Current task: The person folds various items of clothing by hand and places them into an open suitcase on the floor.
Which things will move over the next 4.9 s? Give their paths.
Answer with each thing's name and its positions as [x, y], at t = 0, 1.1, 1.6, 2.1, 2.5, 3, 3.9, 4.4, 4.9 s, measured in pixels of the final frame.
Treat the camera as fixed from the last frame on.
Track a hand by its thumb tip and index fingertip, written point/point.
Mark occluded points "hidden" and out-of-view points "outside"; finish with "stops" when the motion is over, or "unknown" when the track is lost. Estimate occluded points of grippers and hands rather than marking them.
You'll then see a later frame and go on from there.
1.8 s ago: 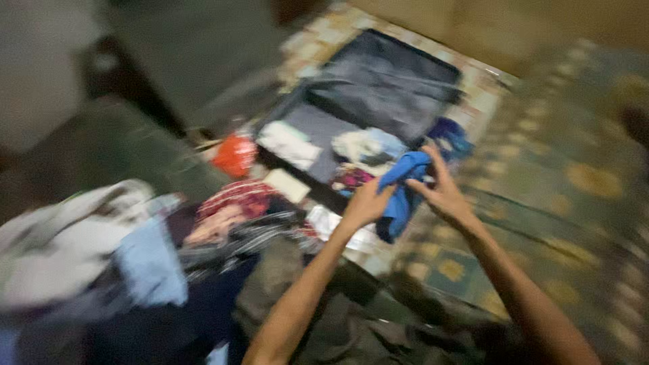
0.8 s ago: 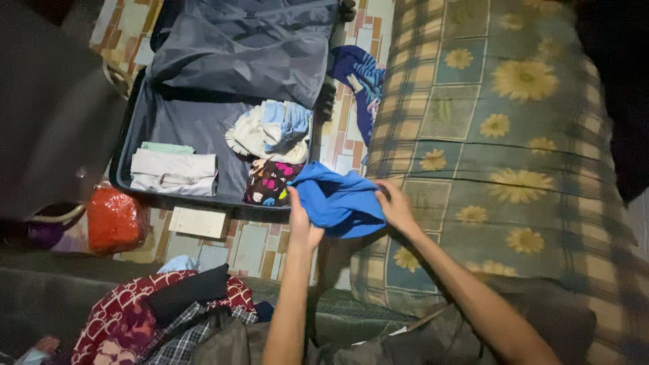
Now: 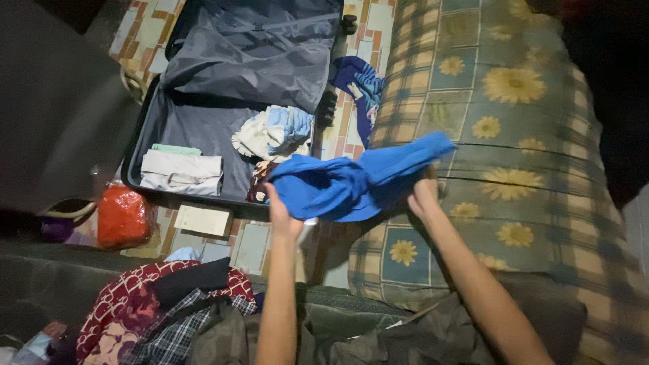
bright blue T-shirt: [355, 185] [382, 157] [408, 69] [491, 116] [469, 150] [464, 150] [467, 154] [454, 146] [445, 147]
left hand: [266, 183]/[293, 168] [267, 190]/[266, 171] [292, 31]/[292, 11] [373, 169]/[389, 154] [367, 213]/[375, 201] [356, 204]/[350, 207] [328, 191]/[319, 188] [341, 193]/[337, 181] [328, 208]/[330, 196]
right hand: [405, 168]/[401, 160] [504, 107]/[492, 91] outside outside [599, 247]/[595, 232] [606, 227]/[617, 222] [615, 181]/[626, 167] [459, 228]/[439, 217] [464, 205]/[466, 183]

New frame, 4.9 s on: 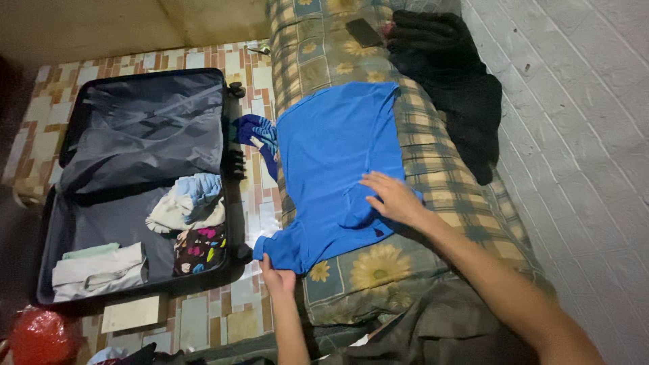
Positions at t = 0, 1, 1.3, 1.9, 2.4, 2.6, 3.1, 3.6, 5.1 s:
bright blue T-shirt: [340, 167] [334, 169] [343, 168] [350, 147] [348, 151] [349, 154] [353, 151] [357, 156] [345, 154]
left hand: [265, 253]/[265, 242] [248, 260]/[258, 244] [274, 232]/[278, 222] [395, 196]/[398, 190] [354, 229]/[354, 227] [318, 244]/[321, 234] [204, 316]/[198, 308] [198, 294]/[201, 278] [330, 229]/[326, 227]
right hand: [365, 206]/[360, 189] [397, 228]/[401, 217] [389, 223]/[384, 204] [399, 230]/[394, 218] [387, 218]/[383, 193] [383, 216]/[383, 200] [378, 199]/[376, 188] [401, 242]/[391, 226] [377, 220]/[374, 209]

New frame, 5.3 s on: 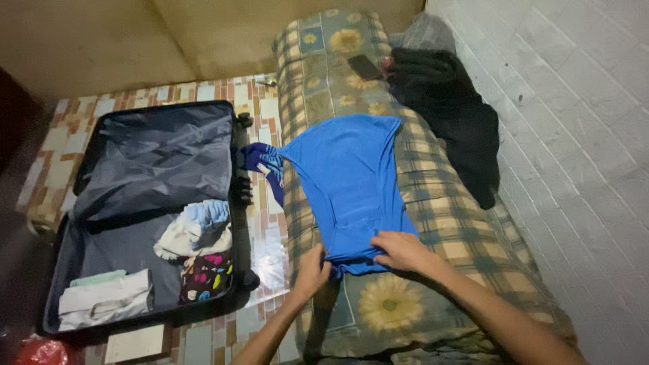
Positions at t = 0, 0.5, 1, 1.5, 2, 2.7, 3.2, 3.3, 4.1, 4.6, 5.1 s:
bright blue T-shirt: [350, 190] [348, 186] [347, 192] [348, 203] [357, 235] [347, 231] [330, 245] [328, 248] [319, 263] [380, 210] [391, 242]
left hand: [327, 261]/[325, 254] [321, 277]/[323, 272] [320, 250]/[307, 249] [333, 276]/[321, 256] [337, 238]/[328, 235] [344, 165]/[345, 168] [297, 201]/[291, 196] [289, 200]/[284, 196] [290, 237]/[274, 231] [304, 173]/[293, 156] [334, 200]/[315, 194]
right hand: [377, 261]/[375, 247] [386, 268]/[379, 251] [390, 231]/[393, 216] [410, 255]/[405, 241] [420, 299]/[418, 268] [402, 281]/[394, 262] [360, 314]/[345, 301] [358, 316]/[346, 302] [364, 339]/[341, 312] [446, 280]/[435, 261] [466, 335]/[433, 312]

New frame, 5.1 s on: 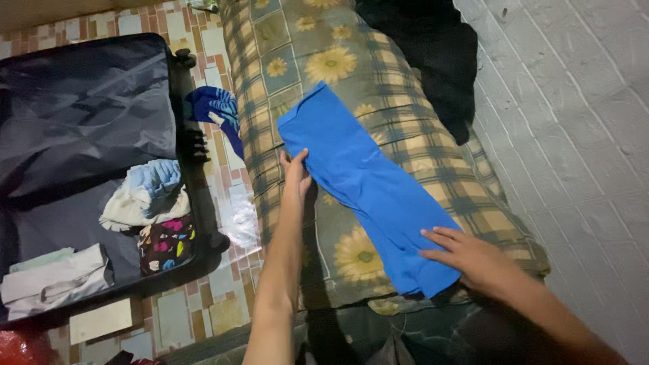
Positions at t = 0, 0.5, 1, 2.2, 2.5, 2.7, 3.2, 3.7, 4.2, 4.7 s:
bright blue T-shirt: [370, 188] [353, 161] [334, 155] [343, 195] [347, 204] [333, 181] [334, 176] [340, 174] [289, 190] [223, 217]
left hand: [306, 151]/[284, 149] [320, 162]/[300, 147] [302, 159]/[310, 156] [314, 249]/[326, 232] [316, 261]/[325, 244] [298, 207]/[303, 197] [307, 162]/[308, 162] [319, 176]/[304, 189] [263, 209]/[268, 200] [199, 239]/[200, 228]
right hand: [452, 268]/[419, 252] [367, 133]/[349, 119] [354, 156]/[353, 135] [384, 232]/[380, 223] [379, 236]/[371, 231] [359, 180]/[352, 170] [343, 151]/[351, 126] [351, 165]/[362, 138] [288, 181]/[282, 147] [206, 202]/[184, 180]

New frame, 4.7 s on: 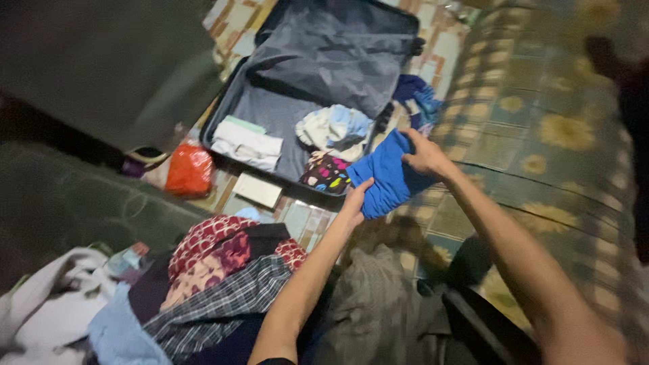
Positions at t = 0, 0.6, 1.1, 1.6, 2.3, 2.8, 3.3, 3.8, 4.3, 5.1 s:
bright blue T-shirt: [388, 174] [327, 136] [316, 162] [311, 168] [307, 180] stops
left hand: [371, 178]/[371, 170] [312, 137]/[296, 123] [315, 171]/[300, 153] [318, 176]/[314, 158] [323, 191]/[316, 176] [315, 190]/[308, 180] [311, 194]/[305, 175] [227, 234]/[228, 227] [242, 347]/[217, 345] outside
right hand: [403, 157]/[401, 129] [344, 139]/[341, 123] [332, 178]/[327, 159] [328, 180]/[317, 168] [322, 187]/[312, 175] [312, 187]/[300, 179] [309, 189]/[299, 176] [272, 214]/[259, 201] [198, 331]/[172, 328] outside

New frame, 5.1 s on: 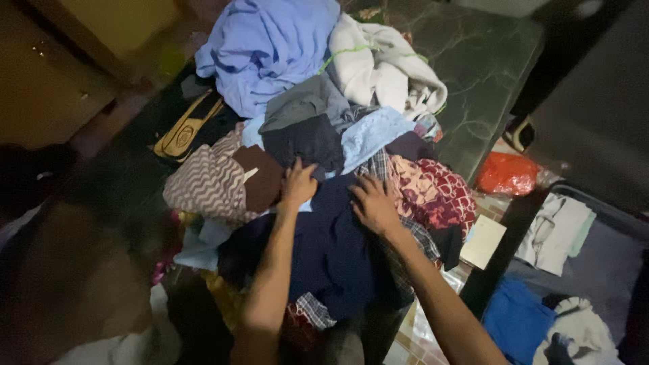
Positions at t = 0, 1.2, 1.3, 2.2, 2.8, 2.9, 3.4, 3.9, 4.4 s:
dark navy polo shirt: [303, 145] [520, 246] [536, 262] [581, 309] outside outside outside outside outside
left hand: [311, 177]/[313, 157] [533, 188]/[533, 196] [592, 229]/[587, 237] outside outside outside outside outside outside
right hand: [353, 201]/[352, 183] [554, 316]/[549, 312] [568, 316]/[592, 318] outside outside outside outside outside unknown

